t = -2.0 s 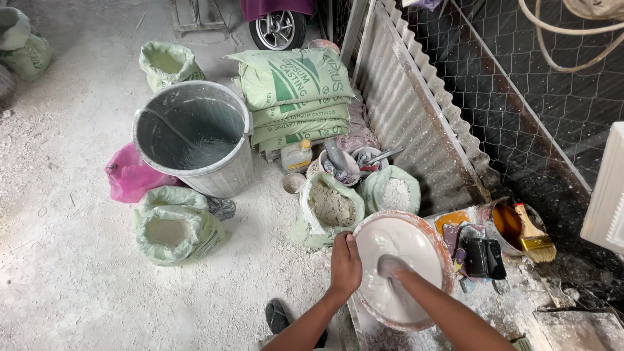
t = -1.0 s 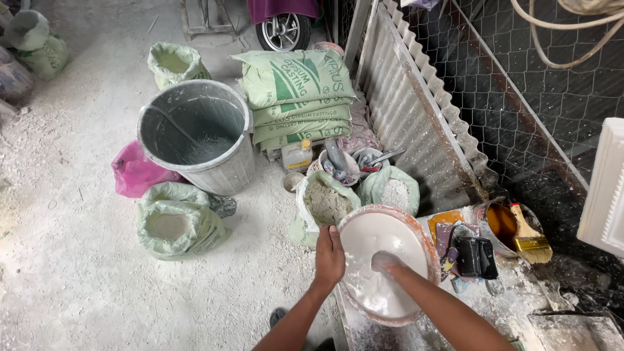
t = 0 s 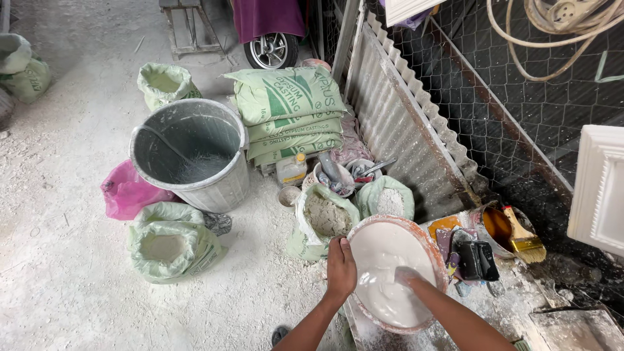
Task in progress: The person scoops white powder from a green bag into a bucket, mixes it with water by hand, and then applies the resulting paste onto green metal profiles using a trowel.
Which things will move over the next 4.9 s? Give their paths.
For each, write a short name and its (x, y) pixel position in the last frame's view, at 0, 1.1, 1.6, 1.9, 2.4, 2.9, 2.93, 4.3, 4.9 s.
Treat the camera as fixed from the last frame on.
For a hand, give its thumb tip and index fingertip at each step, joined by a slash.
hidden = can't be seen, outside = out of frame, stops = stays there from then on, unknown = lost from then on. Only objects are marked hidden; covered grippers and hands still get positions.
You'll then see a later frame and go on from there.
right hand: (387, 282)/(390, 274) (371, 288)/(374, 278) (378, 289)/(378, 277) (367, 289)/(368, 277) (375, 291)/(374, 276) (367, 297)/(367, 283) (368, 297)/(368, 283) (388, 290)/(392, 272) (374, 308)/(381, 303)

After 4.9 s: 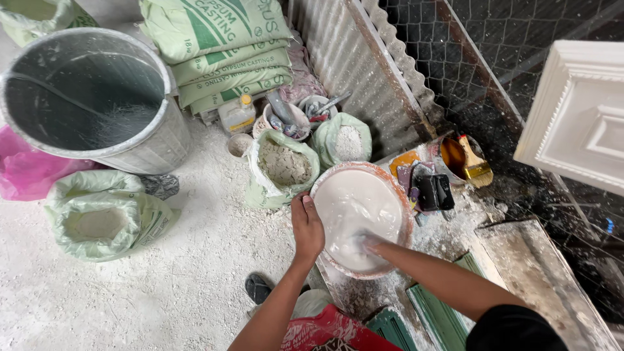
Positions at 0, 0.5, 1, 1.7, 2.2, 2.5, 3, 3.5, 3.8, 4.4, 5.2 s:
right hand: (339, 247)/(345, 241) (339, 208)/(347, 211) (359, 201)/(358, 204) (334, 152)/(330, 146) (344, 219)/(350, 207) (335, 230)/(341, 225) (336, 234)/(337, 232) (354, 233)/(359, 232) (347, 245)/(349, 246) (368, 244)/(365, 247) (349, 223)/(343, 223)

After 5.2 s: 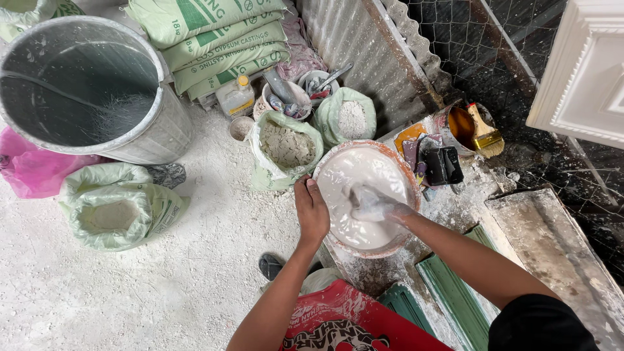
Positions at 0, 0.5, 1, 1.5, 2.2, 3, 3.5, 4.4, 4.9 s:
right hand: (357, 202)/(351, 201) (342, 212)/(339, 212) (355, 197)/(348, 195) (341, 210)/(340, 209) (333, 211)/(338, 208) (349, 210)/(354, 204) (338, 216)/(341, 204) (341, 216)/(346, 215) (332, 216)/(336, 219)

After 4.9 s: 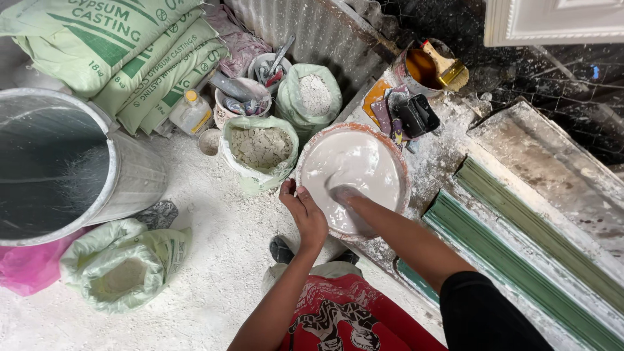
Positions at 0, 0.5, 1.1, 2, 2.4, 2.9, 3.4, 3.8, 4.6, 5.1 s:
right hand: (327, 198)/(332, 198) (332, 197)/(333, 196) (324, 199)/(326, 201) (329, 198)/(336, 197) (326, 196)/(330, 192) (322, 193)/(326, 190) (329, 192)/(329, 187) (340, 198)/(341, 195) (332, 193)/(332, 191) (329, 205)/(329, 207)

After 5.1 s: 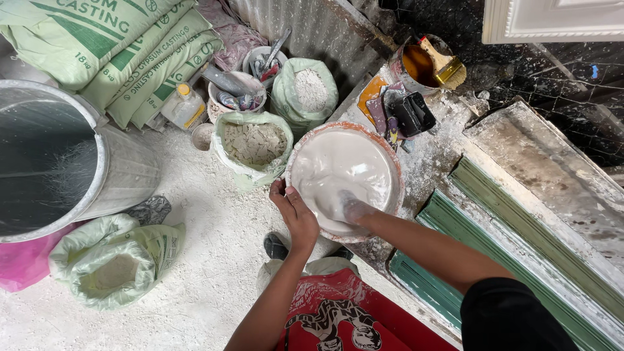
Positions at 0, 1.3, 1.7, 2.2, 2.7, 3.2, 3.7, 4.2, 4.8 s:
right hand: (322, 203)/(322, 205) (326, 202)/(330, 204) (322, 201)/(324, 201) (331, 206)/(334, 207) (316, 201)/(316, 197) (326, 216)/(326, 211) (335, 186)/(337, 181) (329, 210)/(329, 205) (319, 193)/(320, 186)

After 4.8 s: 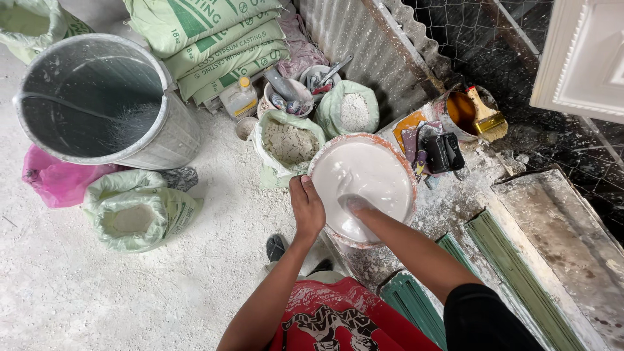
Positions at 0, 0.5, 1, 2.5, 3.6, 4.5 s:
left hand: (305, 177)/(309, 179) (304, 176)/(310, 183) (303, 177)/(310, 182) (305, 177)/(311, 181) (293, 147)/(283, 136) (443, 158)/(423, 166)
right hand: (338, 206)/(340, 201) (329, 196)/(329, 187) (345, 226)/(342, 213) (347, 195)/(347, 187) (365, 184)/(366, 185) (486, 341)/(478, 334)

